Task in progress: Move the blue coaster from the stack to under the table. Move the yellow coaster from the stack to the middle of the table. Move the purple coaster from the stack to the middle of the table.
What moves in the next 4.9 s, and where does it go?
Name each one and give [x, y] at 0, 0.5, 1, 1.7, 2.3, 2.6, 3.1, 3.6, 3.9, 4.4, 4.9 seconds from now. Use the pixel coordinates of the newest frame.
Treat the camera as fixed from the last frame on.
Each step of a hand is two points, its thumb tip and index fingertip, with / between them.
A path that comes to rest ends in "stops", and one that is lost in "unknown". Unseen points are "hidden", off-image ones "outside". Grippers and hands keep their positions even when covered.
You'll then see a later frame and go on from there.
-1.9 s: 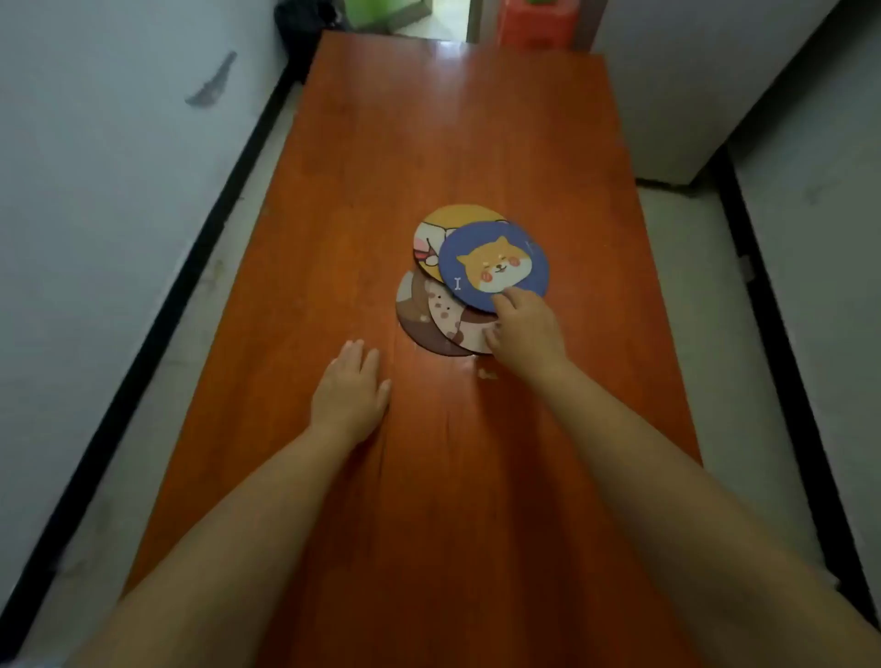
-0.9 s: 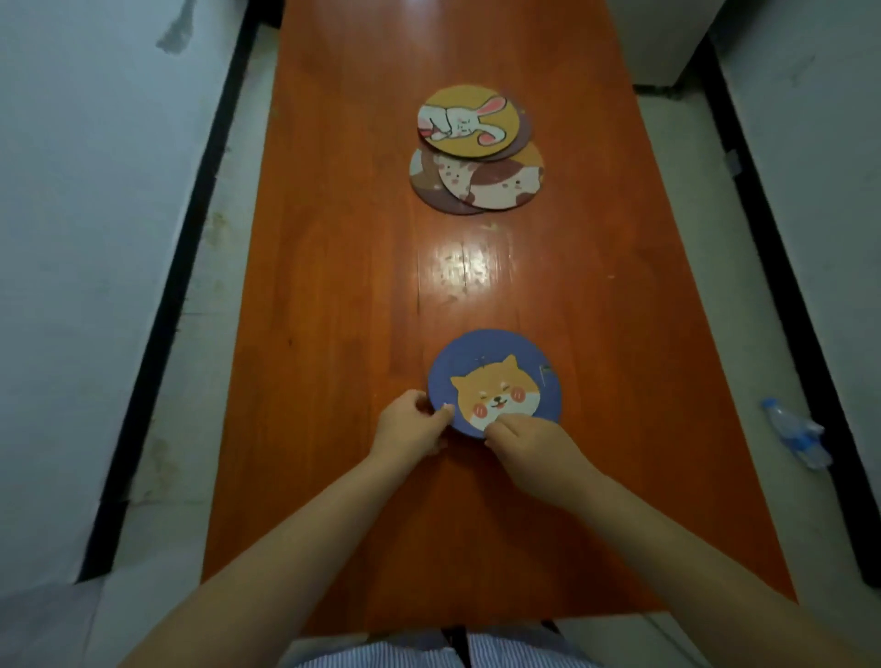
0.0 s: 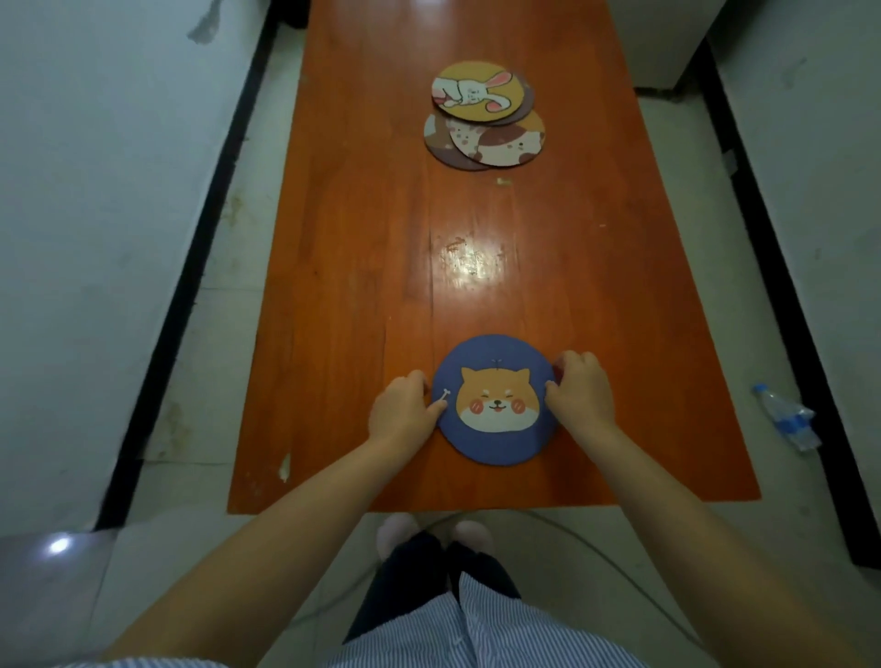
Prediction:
yellow rabbit coaster: [478, 91] [478, 91] [478, 91] [473, 81] [461, 79] [377, 142] [345, 215] [347, 194] [352, 187] [354, 177] [354, 177]
purple coaster with bear and balloon: [526, 101] [526, 101] [526, 101] [526, 101] [526, 101] [526, 101] [526, 101] [526, 101] [526, 101] [526, 101] [489, 90]
left hand: [444, 394]/[423, 389] [216, 287]/[215, 280] [228, 164]/[235, 165] [372, 80]/[386, 73] [378, 78]/[400, 80] [364, 126]/[391, 125] [352, 177]/[353, 186] [348, 157]/[349, 160] [355, 151]/[354, 162] [376, 93]/[383, 98] [403, 34]/[424, 25]
right hand: [554, 378]/[559, 365] [309, 281]/[318, 267] [318, 177]/[331, 174] [432, 102]/[453, 107] [439, 105]/[440, 109] [339, 181]/[335, 172] [372, 254]/[394, 269] [380, 245]/[393, 250] [381, 234]/[394, 239] [399, 139]/[404, 145] [433, 70]/[448, 87]

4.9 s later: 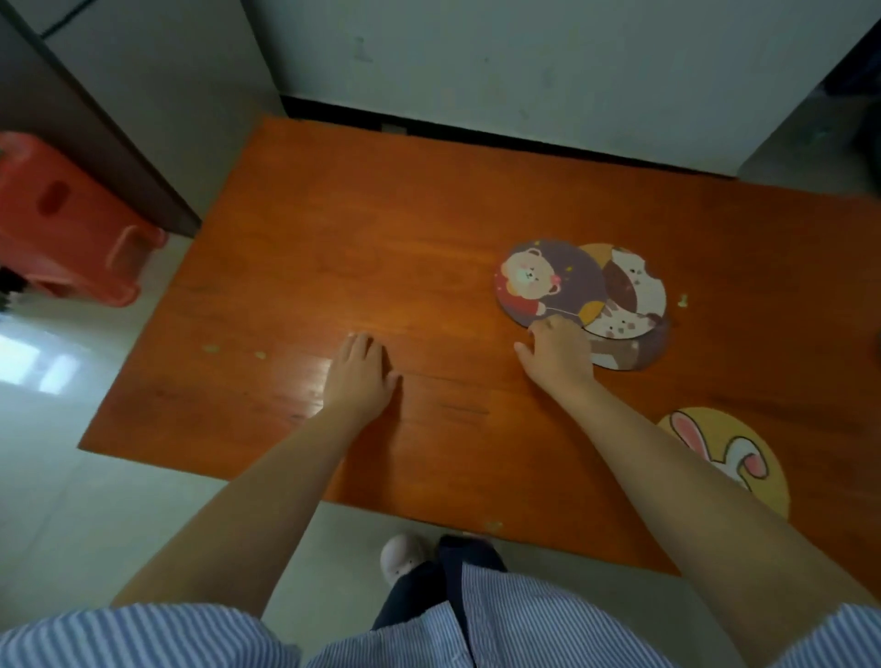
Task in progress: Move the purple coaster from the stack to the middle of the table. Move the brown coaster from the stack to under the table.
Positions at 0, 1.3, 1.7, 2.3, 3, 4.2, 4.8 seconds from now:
purple coaster with bear and balloon: [549, 285] [434, 393] [424, 413] [417, 416] stops
brown Meow cat coaster: [622, 291] [622, 291] [622, 291] [609, 290] [430, 352] [125, 395] outside
left hand: [396, 366]/[374, 336] [387, 391]/[382, 375] [370, 417]/[363, 401] [408, 373]/[391, 330] [372, 345]/[376, 362] [72, 428]/[73, 418] outside
right hand: [517, 340]/[533, 329] [479, 416]/[503, 404] [482, 413]/[494, 411] [558, 317]/[579, 313] [416, 381]/[421, 390] [161, 347]/[144, 338] [6, 275]/outside

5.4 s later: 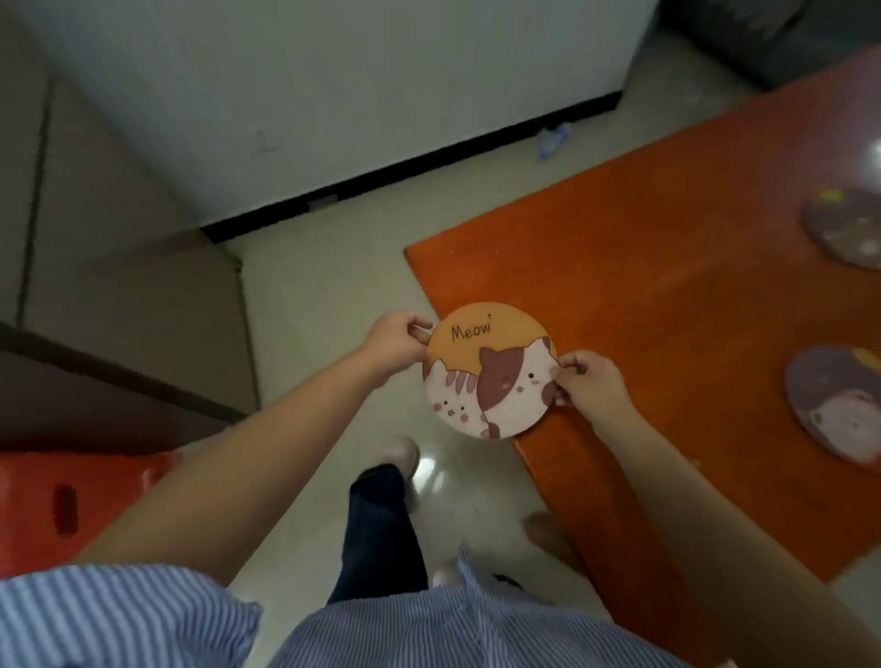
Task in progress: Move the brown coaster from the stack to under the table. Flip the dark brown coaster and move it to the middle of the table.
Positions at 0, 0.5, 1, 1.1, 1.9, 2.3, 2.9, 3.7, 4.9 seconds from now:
brown Meow cat coaster: [490, 370] [570, 363] [582, 377] stops
dark brown coaster with bear and sun: [847, 227] [847, 227] [847, 227] [847, 227] [847, 227] [847, 227] [847, 227] [858, 232] [778, 178]
left hand: [424, 358]/[429, 332] [543, 312]/[559, 312] [562, 315]/[578, 324] [564, 313]/[580, 322] [517, 241]/[528, 238] [507, 204]/[537, 203] [655, 175]/[684, 181] [806, 148]/[834, 169] [791, 143]/[811, 156]
right hand: [557, 368]/[553, 369] [617, 416]/[613, 421] [624, 431]/[624, 440] [626, 430]/[625, 440] [553, 279]/[573, 280] [550, 231]/[582, 239] [631, 217]/[615, 232] [805, 209]/[807, 223] [803, 193]/[799, 208]

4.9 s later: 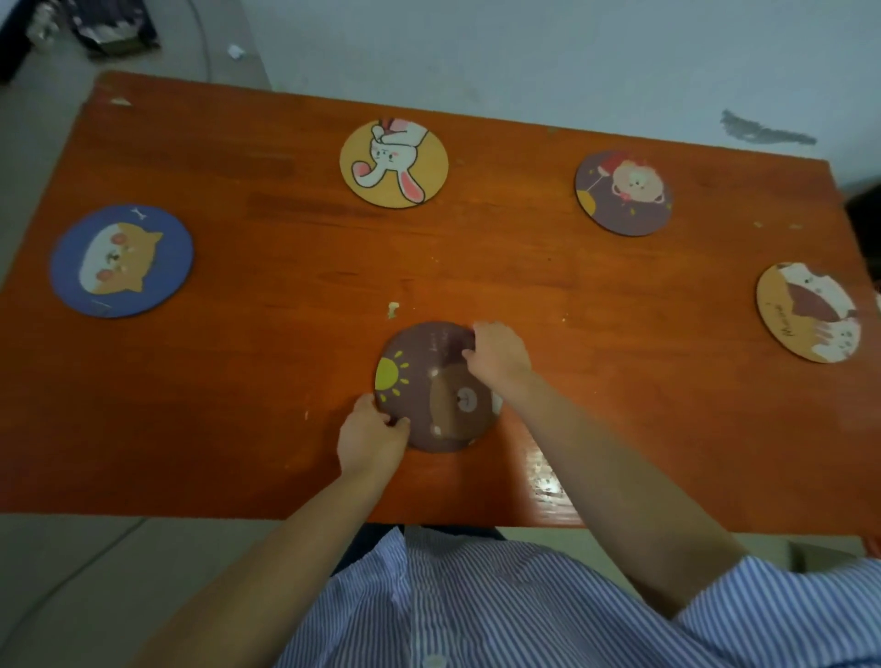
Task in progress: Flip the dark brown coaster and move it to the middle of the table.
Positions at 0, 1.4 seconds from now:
dark brown coaster with bear and sun: [439, 386] [503, 407]
left hand: [401, 412]/[368, 389] [467, 350]/[465, 334]
right hand: [463, 346]/[473, 337] [556, 430]/[567, 421]

